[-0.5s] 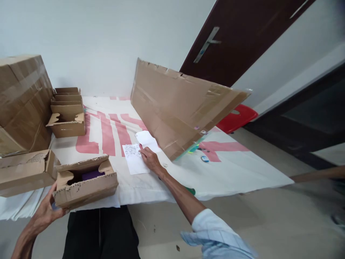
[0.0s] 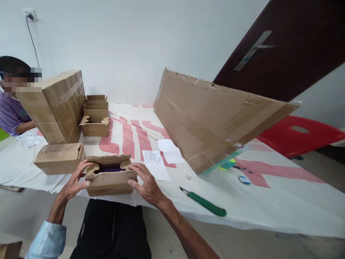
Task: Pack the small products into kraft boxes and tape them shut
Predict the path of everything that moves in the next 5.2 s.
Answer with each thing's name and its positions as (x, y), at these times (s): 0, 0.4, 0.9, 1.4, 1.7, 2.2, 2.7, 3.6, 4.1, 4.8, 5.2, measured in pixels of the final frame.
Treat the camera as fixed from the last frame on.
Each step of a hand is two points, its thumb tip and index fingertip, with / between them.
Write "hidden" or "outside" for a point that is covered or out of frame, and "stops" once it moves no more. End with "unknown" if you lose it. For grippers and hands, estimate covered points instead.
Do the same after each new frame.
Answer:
open kraft box with torn edges: (111, 177) (110, 181) (112, 177) (113, 179) (114, 180) (115, 181) (115, 180) (110, 185) stops
purple product pack: (112, 170) (112, 170) (112, 170) (114, 180) (113, 181) (113, 184) (116, 182) (103, 142) (104, 129) (106, 138) (108, 125)
left hand: (90, 179)/(93, 164) (99, 189)/(93, 159) (93, 177)/(92, 161) (90, 191)/(89, 165) (92, 205)/(88, 166) (97, 200)/(90, 166) (97, 201)/(90, 165) (98, 157)/(98, 134) (94, 129)/(99, 127) (100, 140)/(103, 139) (97, 128)/(101, 121)
right hand: (130, 178)/(128, 167) (126, 204)/(123, 198) (127, 177)/(129, 181) (122, 181)/(119, 178) (122, 182)/(119, 181) (122, 185)/(120, 183) (121, 179)/(123, 182) (125, 125)/(110, 134) (116, 122)/(110, 127) (114, 132)/(111, 138) (120, 122)/(114, 123)

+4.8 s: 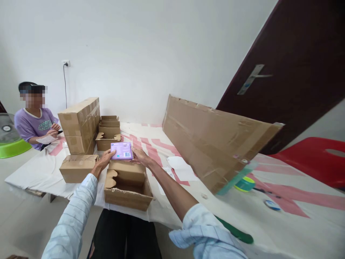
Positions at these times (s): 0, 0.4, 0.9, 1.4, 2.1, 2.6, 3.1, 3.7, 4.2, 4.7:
open kraft box with torn edges: (127, 186) (127, 186) (127, 186) (127, 186) (138, 183) (156, 185) (157, 181) (141, 166) (154, 158) (153, 158)
purple product pack: (122, 150) (124, 139) (127, 129) (130, 124) (118, 150) (112, 150) (115, 150) (110, 147) (111, 144) (112, 141)
left hand: (117, 150)/(119, 151) (117, 140)/(118, 135) (114, 131)/(115, 121) (119, 129)/(117, 113) (116, 152)/(112, 146) (110, 155)/(105, 151) (112, 154)/(111, 159) (114, 163)/(111, 159) unknown
right hand: (129, 145)/(126, 151) (135, 136)/(129, 137) (144, 125)/(134, 121) (147, 120)/(139, 114) (150, 175)/(149, 179) (169, 181)/(165, 181) (171, 179)/(167, 182) (156, 159)/(160, 168) (169, 161)/(175, 170) (170, 159)/(177, 169)

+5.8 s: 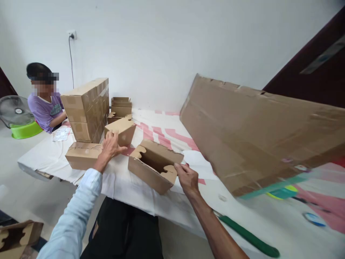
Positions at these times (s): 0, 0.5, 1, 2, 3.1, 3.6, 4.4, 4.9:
open kraft box with torn edges: (154, 166) (150, 171) (150, 177) (124, 204) hidden hidden (69, 223) (69, 223)
taped kraft box with printed mark: (84, 155) (84, 155) (84, 155) (84, 155) (90, 159) (89, 160) (88, 167) (107, 176)
left hand: (125, 148)/(117, 130) (135, 153)/(132, 139) (132, 177)/(124, 147) (91, 189)/(90, 194) unknown
right hand: (174, 163)/(177, 172) (176, 168)/(180, 178) (176, 170)/(175, 178) (146, 186)/(147, 195) (102, 165)/(101, 154) (105, 169)/(102, 159) (105, 173)/(100, 164) (126, 186)/(127, 172)

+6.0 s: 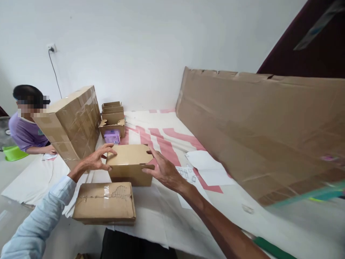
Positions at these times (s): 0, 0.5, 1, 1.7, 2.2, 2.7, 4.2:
taped kraft box with printed mark: (105, 203) (105, 203) (105, 203) (105, 203) (105, 203) (106, 203) (141, 223)
plain kraft box: (129, 164) (134, 167) (141, 166) (138, 162) (123, 149) (112, 140) (112, 140)
left hand: (112, 169)/(116, 156) (115, 179)/(123, 154) (117, 179)/(123, 146) (111, 179)/(111, 149) (77, 213)/(74, 180) (95, 221)/(88, 193) outside/(113, 205)
right hand: (144, 167)/(146, 146) (148, 168)/(152, 155) (144, 156)/(138, 147) (151, 179)/(161, 147) unknown

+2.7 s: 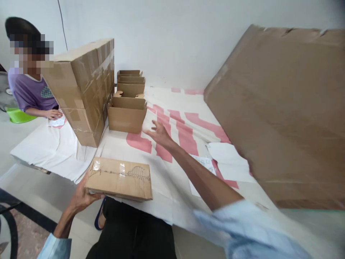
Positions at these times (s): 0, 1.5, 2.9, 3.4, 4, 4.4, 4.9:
taped kraft box with printed mark: (120, 179) (156, 202) (150, 211) (164, 208) (155, 196) (148, 188) (150, 188)
left hand: (104, 192)/(97, 165) (131, 233)/(129, 183) (162, 239)/(152, 185) (149, 235)/(143, 184) (122, 204)/(113, 170) (115, 200)/(108, 171) (115, 201)/(108, 171)
right hand: (143, 134)/(146, 129) (183, 182)/(177, 174) (156, 198)/(156, 205) (228, 209)/(230, 218) (229, 173)/(231, 177) (211, 165)/(208, 167) (205, 164)/(202, 165)

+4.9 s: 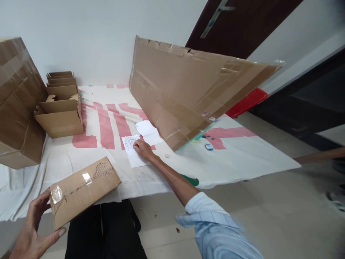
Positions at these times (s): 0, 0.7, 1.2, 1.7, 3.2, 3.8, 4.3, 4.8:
taped kraft box with printed mark: (85, 191) (93, 196) (75, 209) (87, 207) (87, 198) (87, 198) (85, 204) (87, 198)
green utility knife: (189, 180) (189, 180) (189, 180) (189, 180) (189, 180) (147, 173) (77, 199) (86, 187)
left hand: (61, 222)/(49, 193) (79, 235)/(57, 191) (103, 227)/(69, 186) (109, 223)/(77, 182) (67, 232)/(60, 208) (67, 223)/(60, 203) (71, 225)/(67, 198) (69, 221)/(65, 196)
right hand: (136, 146)/(134, 148) (136, 153)/(134, 155) (75, 215)/(75, 220) (86, 203)/(86, 208) (142, 177)/(141, 169) (147, 181)/(141, 175) (81, 196)/(79, 196) (89, 185)/(94, 184)

